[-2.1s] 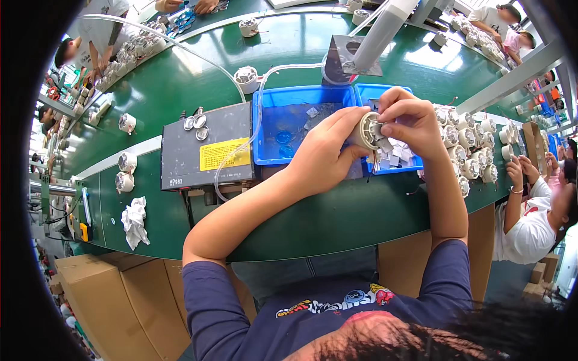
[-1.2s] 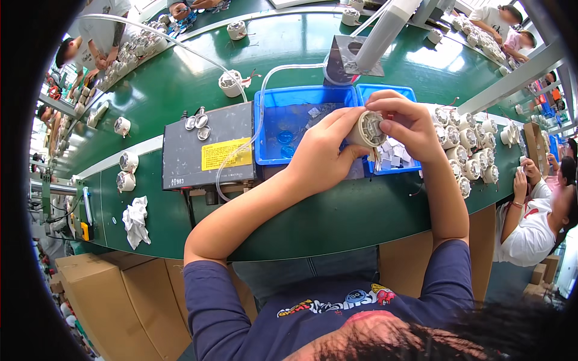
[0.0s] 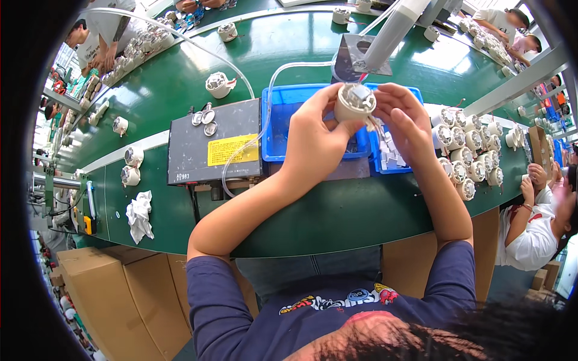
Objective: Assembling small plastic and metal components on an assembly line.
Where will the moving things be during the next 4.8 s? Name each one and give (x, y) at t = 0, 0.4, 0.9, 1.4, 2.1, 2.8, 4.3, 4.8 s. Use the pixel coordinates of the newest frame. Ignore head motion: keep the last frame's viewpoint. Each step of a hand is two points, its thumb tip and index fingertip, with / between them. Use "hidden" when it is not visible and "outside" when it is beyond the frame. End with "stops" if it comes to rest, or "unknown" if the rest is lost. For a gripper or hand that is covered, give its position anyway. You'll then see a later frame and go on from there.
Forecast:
white round plastic housing with wires: (355, 103) (347, 97) (342, 116) (396, 67) (385, 78) stops
white round plastic housing with wires: (443, 118) (443, 118) (443, 118) (443, 118) (440, 114) (367, 130) (372, 114) (356, 95)
left hand: (360, 123)/(350, 89) (364, 115)/(349, 77) (371, 132)/(360, 93) (378, 226)/(378, 223) (375, 220)/(379, 217) (382, 144)/(378, 104) (370, 136)/(360, 94) (365, 116)/(342, 74)
right hand: (390, 110)/(380, 86) (405, 120)/(386, 81) (384, 137)/(385, 86) (406, 75)/(415, 54) (453, 123)/(440, 104) (391, 135)/(388, 103) (392, 109)/(384, 102) (403, 103)/(397, 93)

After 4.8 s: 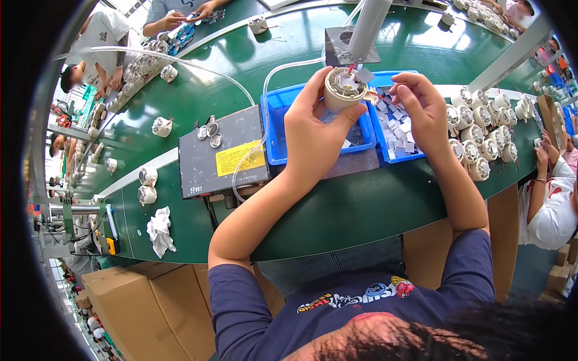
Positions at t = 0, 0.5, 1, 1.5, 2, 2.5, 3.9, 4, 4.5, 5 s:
white round plastic housing with wires: (344, 89) (334, 85) (327, 89) (370, 113) (392, 138) (393, 138) (386, 131) (375, 122) (340, 91) (361, 107)
left hand: (362, 108)/(333, 69) (357, 102)/(326, 63) (347, 101)/(314, 65) (381, 138)/(352, 92) (391, 156)/(387, 119) (391, 156)/(387, 120) (386, 150)/(379, 115) (381, 139)/(368, 108) (357, 104)/(330, 79) (375, 129)/(351, 92)
right hand: (400, 88)/(393, 79) (404, 81)/(396, 76) (394, 118)/(395, 105) (397, 114)/(397, 108) (406, 126)/(405, 117) (404, 128)/(405, 126) (388, 118)/(381, 104) (389, 104)/(376, 95) (405, 112)/(373, 82) (379, 142)/(378, 87)

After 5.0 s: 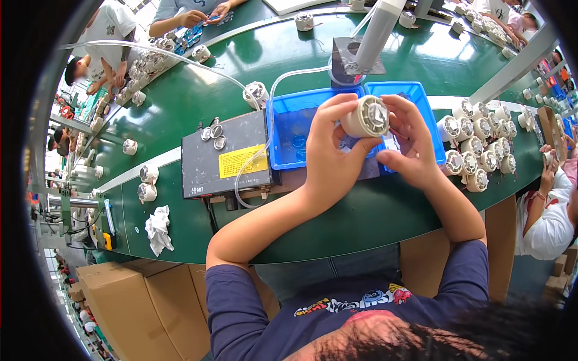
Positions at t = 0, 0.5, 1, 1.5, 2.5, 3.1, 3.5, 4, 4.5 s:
white round plastic housing with wires: (366, 117) (416, 62) (400, 75) stops
white round plastic housing with wires: (448, 128) (448, 128) (448, 128) (451, 92) (361, 123) (352, 112) (350, 99) (349, 95) (338, 99)
left hand: (377, 139)/(355, 101) (395, 202)/(411, 195) (397, 215)/(414, 212) (398, 198)/(408, 195) (373, 137)/(361, 106) (368, 128)/(347, 96) (371, 117)/(340, 79) (371, 115)/(339, 74) (360, 113)/(329, 78)
right hand: (380, 151)/(381, 97) (417, 65)/(422, 52) (449, 115)/(445, 96) (461, 107)/(460, 83) (381, 138)/(377, 118) (384, 104)/(378, 104) (414, 86)/(401, 78) (408, 88)/(395, 85) (406, 89)/(394, 86)

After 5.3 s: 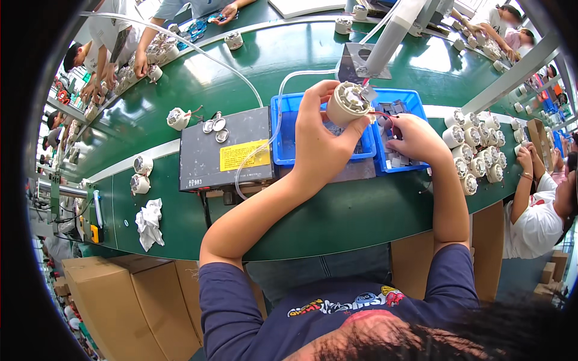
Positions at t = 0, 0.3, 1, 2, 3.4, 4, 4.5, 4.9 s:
white round plastic housing with wires: (348, 104) (375, 130) (389, 150) (390, 137) (359, 108) (357, 98) (374, 114) (424, 76)
left hand: (363, 119)/(339, 85) (383, 151)/(369, 112) (389, 169)/(391, 136) (389, 162)/(386, 118) (364, 119)/(348, 92) (365, 114)/(346, 83) (373, 133)/(359, 95) (389, 197)/(401, 187)
right hand: (391, 142)/(391, 131) (395, 139)/(396, 134) (398, 144)/(402, 135) (409, 164)/(410, 125) (398, 125)/(374, 108) (400, 135)/(372, 106) (377, 139)/(380, 100) (414, 84)/(423, 74)

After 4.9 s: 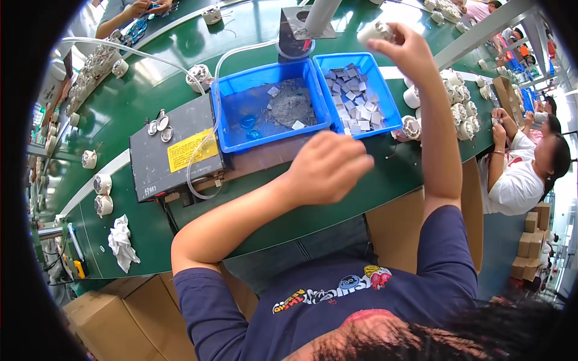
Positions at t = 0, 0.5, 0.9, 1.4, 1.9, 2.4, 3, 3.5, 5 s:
white round plastic housing with wires: (376, 35) (369, 53) stops
white round plastic housing with wires: (408, 128) (408, 128) (412, 128) (371, 161) (328, 93) (311, 87) (310, 85) (298, 63) (285, 67)
left hand: (352, 168)/(363, 156) (360, 188)/(378, 172) (361, 182)/(375, 160) (350, 160)/(361, 115) (339, 114)/(331, 72) (320, 102)/(303, 68) (315, 105)/(303, 69) (307, 83)/(286, 48) (292, 82)/(268, 52)
right hand: (366, 46)/(376, 35) (395, 80)/(393, 54) (408, 134)/(404, 107) (379, 168)/(355, 145) (371, 89)/(358, 86) (349, 74)/(342, 69) (330, 72)/(327, 72) (356, 65)/(354, 66) (340, 105)/(344, 91)

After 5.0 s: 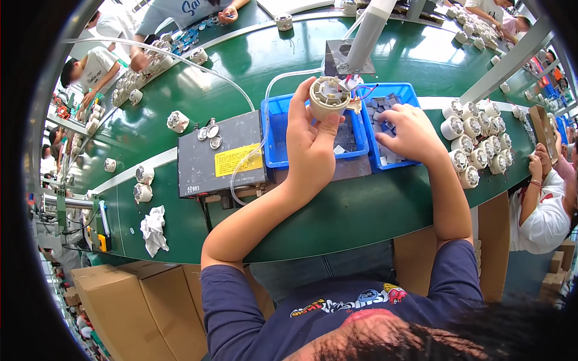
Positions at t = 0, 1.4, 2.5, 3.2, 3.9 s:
white round plastic housing with wires: (329, 98) (379, 149) (380, 139) (387, 147) (347, 103)
left hand: (336, 110)/(315, 79) (375, 152)/(381, 127) (375, 151)/(375, 114) (378, 163)/(388, 127) (346, 113)/(333, 88)
right hand: (381, 133)/(385, 119) (401, 141)/(399, 128) (420, 155)/(395, 113) (405, 153)/(382, 109) (398, 121)/(376, 90)

